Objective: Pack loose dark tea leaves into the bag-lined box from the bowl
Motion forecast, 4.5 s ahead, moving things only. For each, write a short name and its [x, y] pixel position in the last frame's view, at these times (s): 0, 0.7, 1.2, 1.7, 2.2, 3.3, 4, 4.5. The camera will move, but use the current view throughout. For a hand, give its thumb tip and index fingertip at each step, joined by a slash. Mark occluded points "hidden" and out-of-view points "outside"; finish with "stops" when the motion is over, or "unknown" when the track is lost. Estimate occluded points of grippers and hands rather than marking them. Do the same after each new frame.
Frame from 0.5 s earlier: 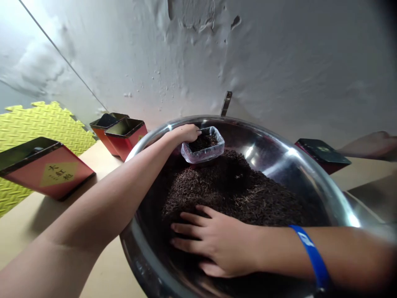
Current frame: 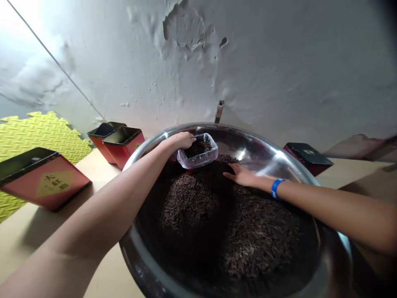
pinch of dark tea leaves: hidden hidden [227, 172] [228, 169] [226, 162] [220, 141] [218, 138] [218, 138]
left hand: [198, 139]/[194, 142] [198, 140]/[195, 143] [200, 136]/[196, 138] [201, 141]/[196, 143] [198, 135]/[197, 136] [219, 139]/[222, 138] [213, 139]/[219, 138] [215, 136]/[214, 136]
right hand: [222, 175]/[226, 168] [230, 181]/[225, 172] [233, 182]/[229, 179] [234, 175]/[229, 178] [234, 169]/[226, 168] [227, 144]/[221, 142] [227, 140]/[219, 136] [225, 142]/[219, 136]

